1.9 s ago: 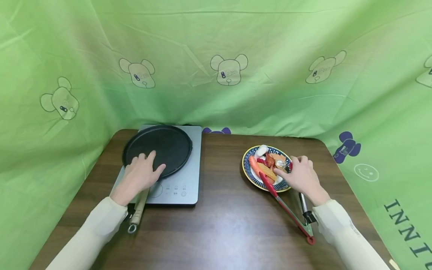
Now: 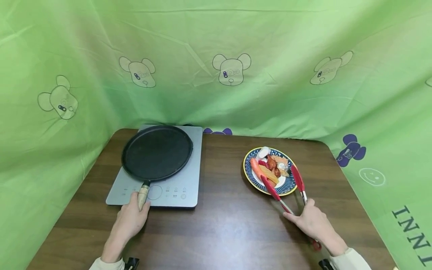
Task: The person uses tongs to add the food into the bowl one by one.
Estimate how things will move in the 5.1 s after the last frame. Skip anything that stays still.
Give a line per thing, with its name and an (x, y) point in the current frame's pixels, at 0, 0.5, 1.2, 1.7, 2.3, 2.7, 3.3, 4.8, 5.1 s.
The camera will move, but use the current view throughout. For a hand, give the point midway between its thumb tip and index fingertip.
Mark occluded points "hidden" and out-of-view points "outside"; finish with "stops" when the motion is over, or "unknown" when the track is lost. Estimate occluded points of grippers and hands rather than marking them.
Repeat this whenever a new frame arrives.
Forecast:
red-tipped metal tongs: (290, 203) (300, 197) (309, 193) (311, 190) (310, 183) (311, 184) (311, 185) (289, 176) (285, 176)
small whitish and tan food piece: (281, 167) (281, 167) (281, 167) (281, 167) (281, 167) (286, 165) (286, 162) (268, 147) (262, 144)
right hand: (302, 213) (311, 204) (320, 199) (323, 200) (322, 193) (324, 194) (321, 195) (296, 182) (289, 178)

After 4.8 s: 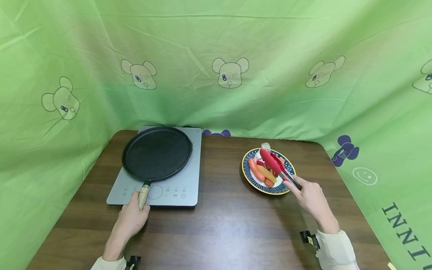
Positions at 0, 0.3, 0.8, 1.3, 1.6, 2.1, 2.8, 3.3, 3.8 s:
red-tipped metal tongs: (286, 175) (282, 174) (269, 171) (257, 170) (248, 170) (238, 171) (221, 168) (208, 163) (202, 160)
small whitish and tan food piece: (266, 147) (260, 144) (248, 140) (235, 141) (225, 141) (215, 144) (196, 145) (182, 145) (175, 143)
right hand: (293, 180) (287, 177) (272, 175) (259, 172) (251, 172) (241, 179) (227, 178) (216, 173) (209, 169)

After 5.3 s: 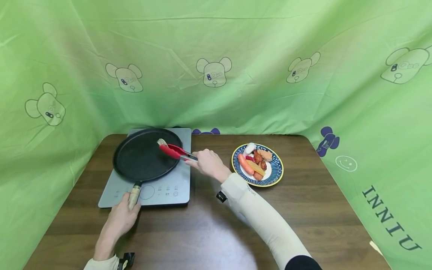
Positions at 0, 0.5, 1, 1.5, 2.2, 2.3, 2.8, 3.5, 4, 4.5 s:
red-tipped metal tongs: (186, 155) (179, 152) (176, 151) (174, 149) (173, 147) (174, 147) (184, 146) (208, 149) (224, 152) (244, 158)
small whitish and tan food piece: (162, 143) (156, 140) (154, 139) (154, 138) (152, 142) (156, 141) stops
right hand: (193, 163) (187, 160) (184, 158) (181, 156) (180, 154) (181, 154) (192, 154) (216, 157) (233, 162) (250, 163)

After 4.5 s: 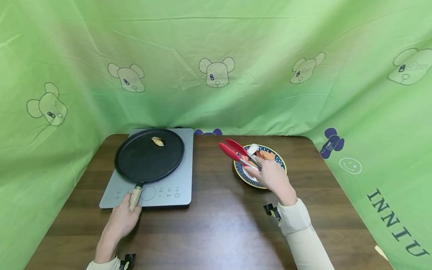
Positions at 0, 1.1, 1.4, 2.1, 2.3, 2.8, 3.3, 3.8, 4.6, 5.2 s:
red-tipped metal tongs: (247, 159) (261, 169) (262, 170) (264, 174) (265, 174) (264, 176) (265, 176) (266, 172) (269, 165) (263, 164)
pink-orange sausage: (247, 165) (247, 165) (247, 165) (247, 165) (247, 165) (246, 167) (246, 166) (246, 163) (248, 150) (241, 146)
right hand: (253, 165) (269, 174) (270, 178) (273, 181) (274, 182) (271, 184) (272, 180) (272, 176) (276, 169) (269, 167)

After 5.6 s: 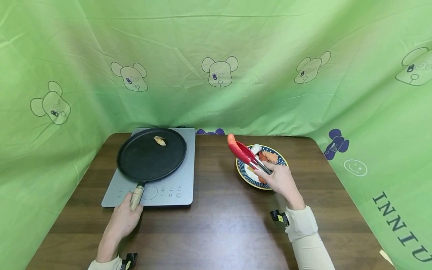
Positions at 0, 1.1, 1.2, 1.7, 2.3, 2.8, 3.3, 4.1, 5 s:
red-tipped metal tongs: (258, 164) (227, 161) (224, 162) (210, 162) (199, 160) (193, 160) (190, 161) (185, 159) (179, 155)
pink-orange sausage: (235, 145) (203, 144) (200, 144) (184, 148) (173, 148) (167, 148) (164, 149) (158, 149) (156, 148)
right hand: (263, 168) (231, 166) (228, 166) (214, 172) (204, 169) (198, 166) (195, 166) (190, 162) (187, 163)

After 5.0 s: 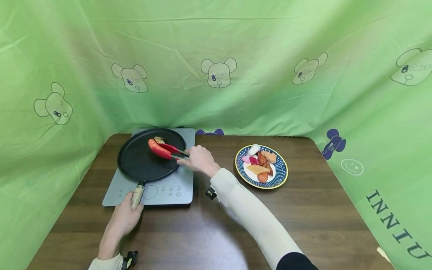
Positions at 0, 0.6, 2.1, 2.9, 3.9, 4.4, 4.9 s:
red-tipped metal tongs: (179, 154) (176, 152) (181, 151) (208, 154) (251, 164) (265, 167) (275, 175)
right hand: (186, 162) (182, 158) (188, 156) (216, 163) (258, 169) (273, 172) (285, 179)

